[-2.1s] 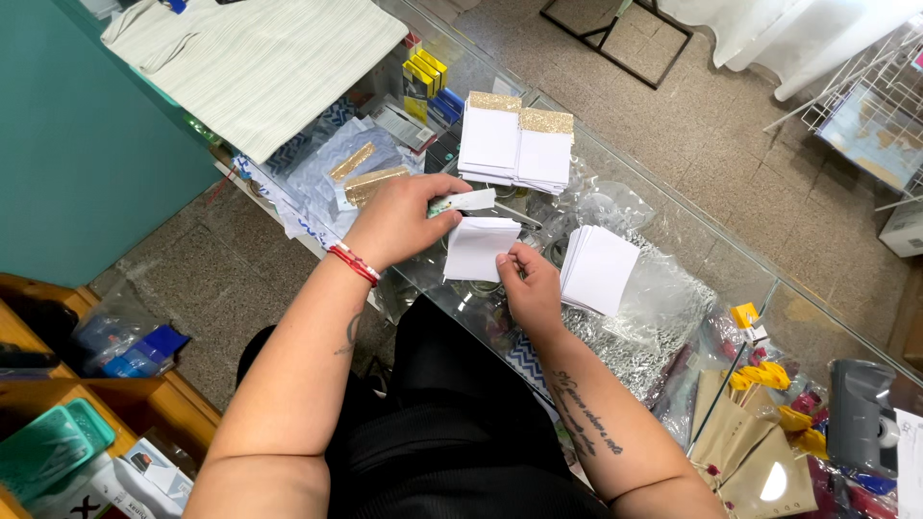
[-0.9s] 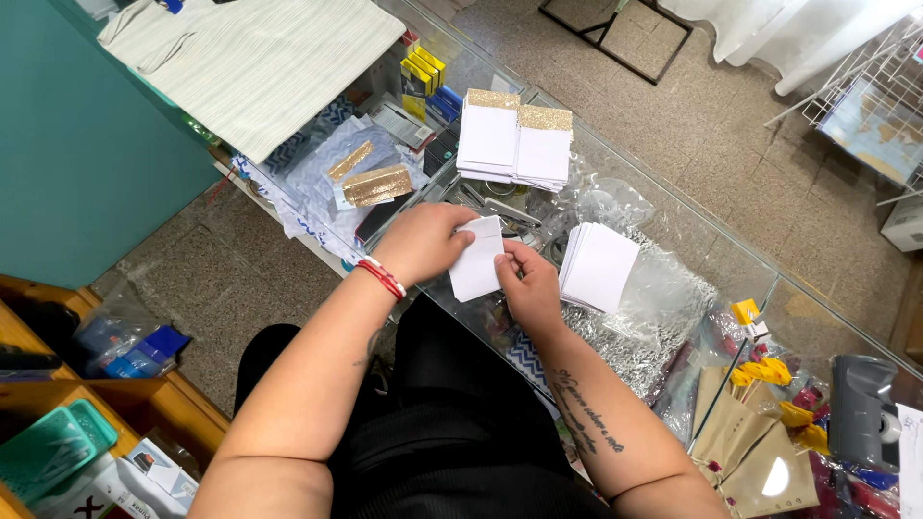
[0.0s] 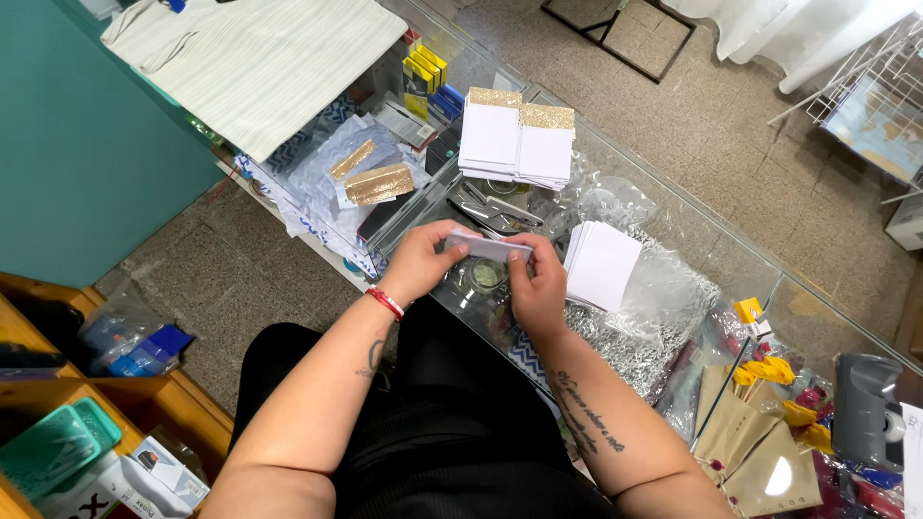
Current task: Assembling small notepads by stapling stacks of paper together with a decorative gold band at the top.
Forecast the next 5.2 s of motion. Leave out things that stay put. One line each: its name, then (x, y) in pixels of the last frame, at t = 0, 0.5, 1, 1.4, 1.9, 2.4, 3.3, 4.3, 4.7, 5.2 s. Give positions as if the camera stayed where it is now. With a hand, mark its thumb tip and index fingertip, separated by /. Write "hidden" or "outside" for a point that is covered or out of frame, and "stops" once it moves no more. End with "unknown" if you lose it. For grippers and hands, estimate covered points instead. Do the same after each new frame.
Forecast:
white paper stack: (487, 247) (481, 243) (488, 238) (481, 236) (483, 237) (503, 267) (492, 243) (490, 245) (495, 239) (494, 237)
green floral paper band: (454, 238) (450, 236) (452, 234) (446, 233) (448, 233) (468, 257) (456, 239) (452, 250) (454, 236) (456, 236)
left hand: (468, 248)/(475, 236) (462, 245)/(471, 232) (468, 234)/(470, 224) (464, 226)/(462, 218) (466, 227)/(465, 220) (485, 248)/(495, 243) (467, 225)/(472, 222) (462, 248)/(459, 228) (454, 234)/(457, 221) (450, 235)/(455, 222)
right hand: (512, 252)/(506, 242) (510, 260)/(505, 221) (507, 260)/(544, 213) (485, 265)/(529, 211) (476, 282)/(538, 214) (466, 302)/(507, 233) (470, 292)/(499, 239) (504, 251)/(500, 268) stops

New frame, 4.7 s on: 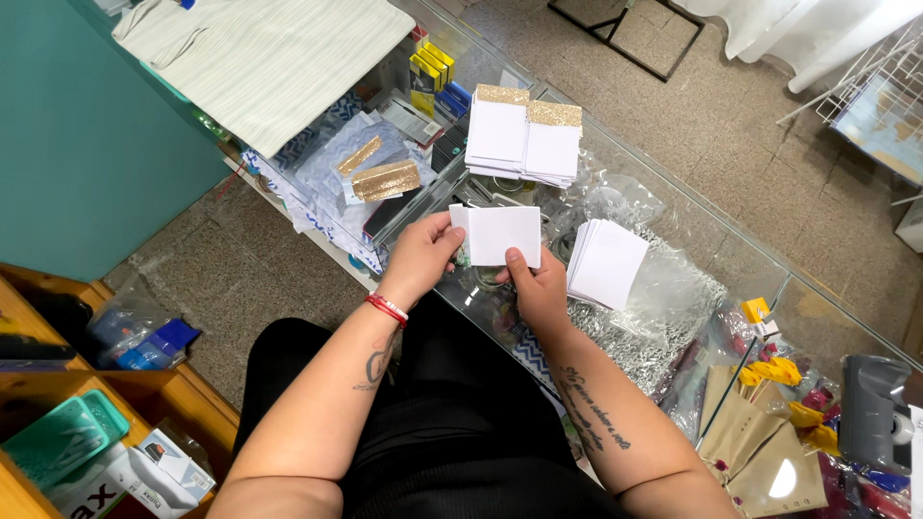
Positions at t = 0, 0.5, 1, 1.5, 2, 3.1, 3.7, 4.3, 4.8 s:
white paper stack: (500, 236) (500, 235) (501, 236) (496, 240) (512, 226) (413, 195) (383, 174) (423, 182) (443, 182)
green floral paper band: (460, 234) (462, 234) (464, 235) (462, 244) (470, 245) (439, 226) (420, 199) (458, 213) (478, 216)
black metal stapler: (480, 209) (480, 209) (480, 209) (480, 209) (480, 209) (480, 209) (458, 220) (459, 246) (475, 246)
left hand: (460, 232)/(463, 218) (456, 233)/(461, 219) (465, 239)/(463, 225) (471, 246)/(469, 242) (488, 255)/(483, 245) (431, 236)/(426, 231) (410, 214)/(406, 209) (445, 223)/(439, 213) (465, 225)/(456, 216)
right hand: (511, 246)/(505, 265) (510, 244)/(505, 264) (515, 244)/(506, 260) (510, 248)/(503, 266) (491, 256)/(509, 235) (477, 253)/(510, 198) (463, 236)/(484, 214) (456, 256)/(473, 235) (476, 253)/(488, 257)

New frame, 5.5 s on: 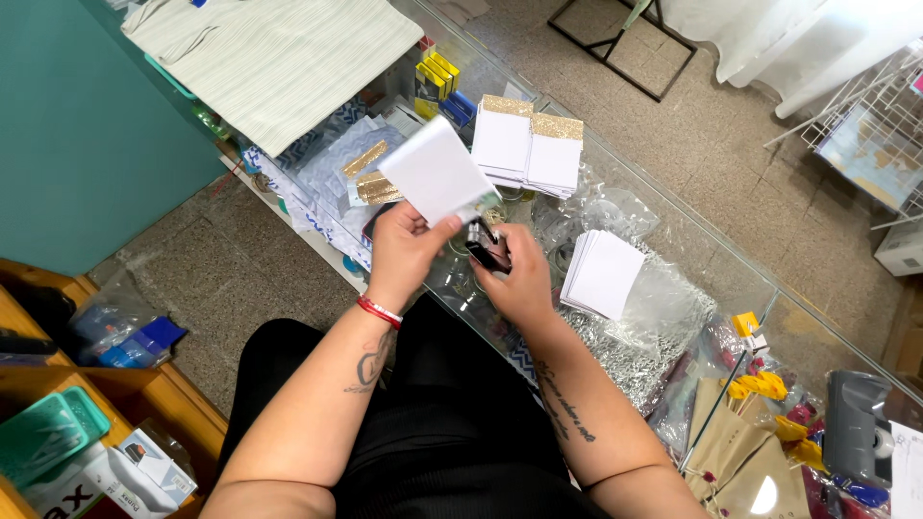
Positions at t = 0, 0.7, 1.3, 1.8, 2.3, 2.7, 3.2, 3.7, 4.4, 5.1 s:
white paper stack: (436, 173) (420, 173) (461, 202) (478, 230) (561, 165) (553, 156) stops
green floral paper band: (475, 209) (438, 212) (429, 232) (444, 233) (568, 131) (561, 127) stops
white paper stack: hidden hidden hidden hidden hidden hidden hidden (598, 270) (594, 269) (488, 263)
left hand: (460, 219)/(451, 215) (437, 209)/(425, 196) (449, 234)/(442, 224) (439, 240)/(447, 230) (464, 248)/(464, 198) (473, 263)/(472, 242) (475, 258)/(476, 243) (502, 279)/(510, 273) (501, 285)/(509, 280) (485, 267)/(492, 257)
right hand: (471, 260)/(490, 236) (462, 274)/(497, 240) (461, 276)/(494, 240) (498, 242)/(533, 200) (574, 182)/(585, 166) (559, 172)/(592, 148) (632, 236)/(630, 218) (609, 275)/(622, 243) (610, 270)/(609, 258) (502, 267)/(493, 248)

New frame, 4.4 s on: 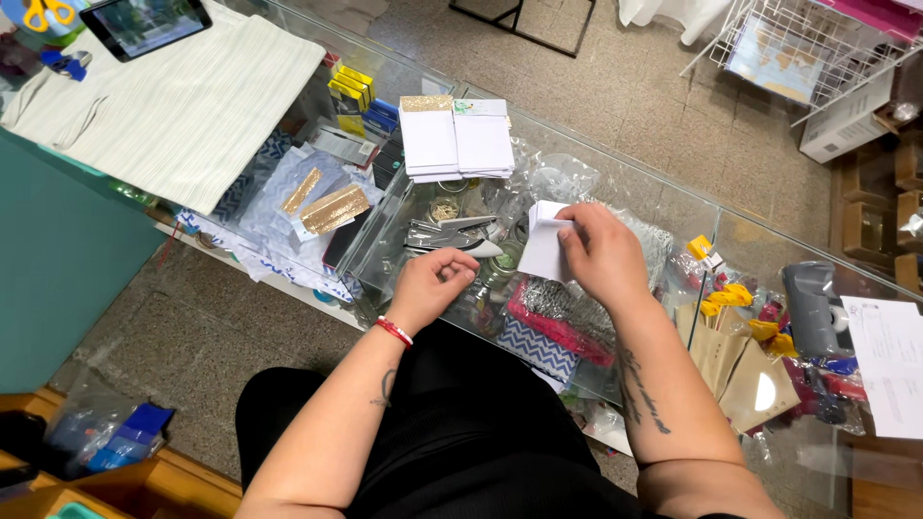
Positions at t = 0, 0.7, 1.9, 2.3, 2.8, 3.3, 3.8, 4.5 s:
white paper stack: (549, 236) (449, 258) (436, 247) (434, 249) (434, 247) (432, 245) (432, 246) (431, 256)
gold glitter band: hidden hidden hidden hidden (342, 196) (340, 193) (340, 196) (428, 226)
left hand: (468, 275)/(474, 268) (447, 263)/(452, 252) (429, 258)/(436, 246) (413, 264)/(428, 248) (337, 217)/(331, 190) (335, 212)/(328, 189) (335, 212)/(330, 193) (417, 239)/(420, 218)
right hand: (564, 233)/(560, 222) (464, 259)/(450, 243) (449, 254)/(438, 238) (445, 257)/(440, 251) (453, 252)/(445, 251) (450, 250)/(440, 248) stops

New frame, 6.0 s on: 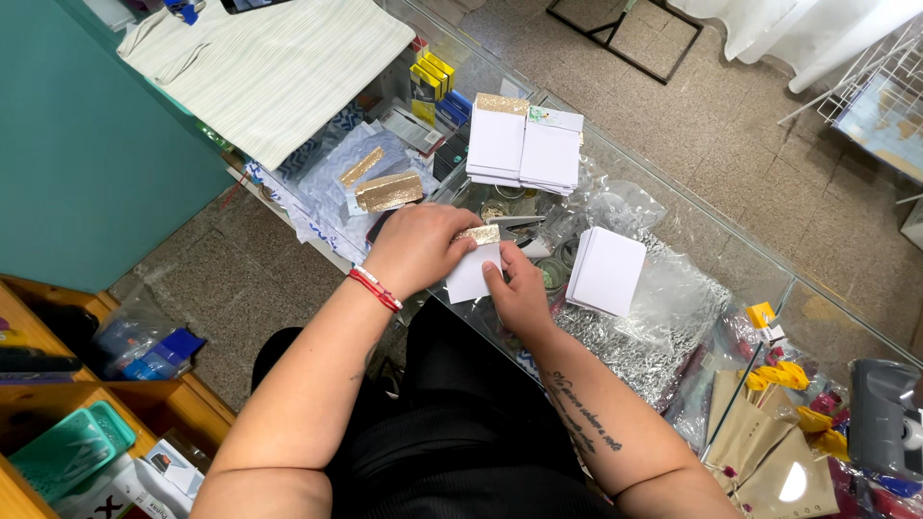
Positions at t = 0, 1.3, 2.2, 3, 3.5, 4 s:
black metal stapler: (516, 239) (516, 239) (516, 239) (447, 264) (465, 267) (489, 267)
white paper stack: (473, 268) (458, 230) (415, 207) (402, 192) (433, 199) (457, 208)
gold glitter band: (480, 235) (419, 236) (426, 245) (439, 222) (473, 232) (495, 241)
left hand: (474, 241)/(478, 228) (423, 233)/(419, 223) (414, 241)/(411, 229) (429, 231)/(418, 217) (452, 240)/(444, 227) (475, 253)/(464, 238)
right hand: (489, 265)/(480, 253) (503, 254)/(504, 235) (476, 264)/(500, 220) (457, 277)/(474, 237) (462, 280)/(480, 248) (473, 270)/(492, 271)

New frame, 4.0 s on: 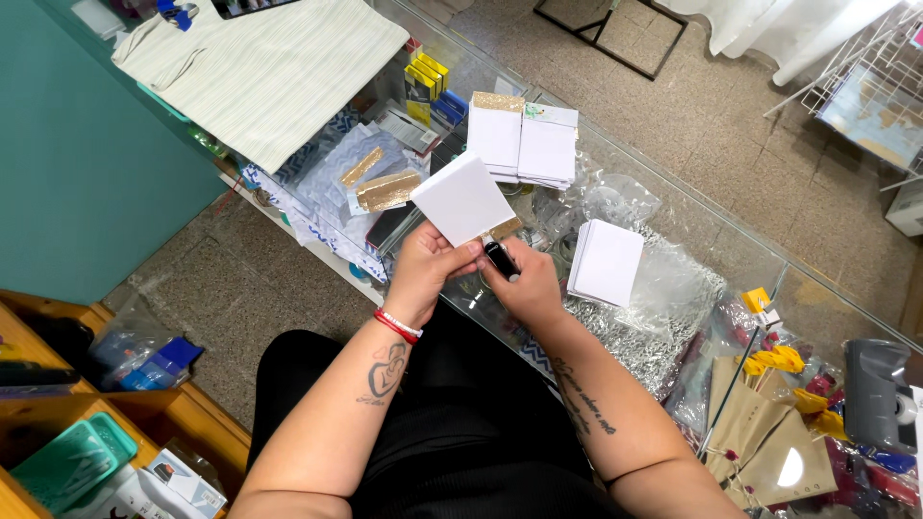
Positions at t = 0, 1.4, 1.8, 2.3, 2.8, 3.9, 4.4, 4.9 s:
black metal stapler: (499, 255) (486, 244) (481, 249) (492, 252) stops
white paper stack: (463, 200) (419, 159) (434, 166) (449, 133) (543, 135) (551, 146) stops
gold glitter band: (500, 232) (450, 195) (442, 210) (407, 107) (541, 98) (555, 111) stops
left hand: (480, 245)/(469, 232) (442, 206)/(437, 208) (440, 211)/(433, 207) (415, 104)/(411, 110) (531, 119)/(527, 103) (496, 227)/(507, 223) (481, 273)/(490, 263) (481, 259)/(486, 253)
right hand: (477, 263)/(496, 263) (473, 267)/(500, 240) (470, 279)/(502, 244) (472, 280)/(500, 241) (476, 277)/(503, 238) (478, 282)/(501, 244) (480, 278)/(500, 240) (527, 303)/(541, 247)

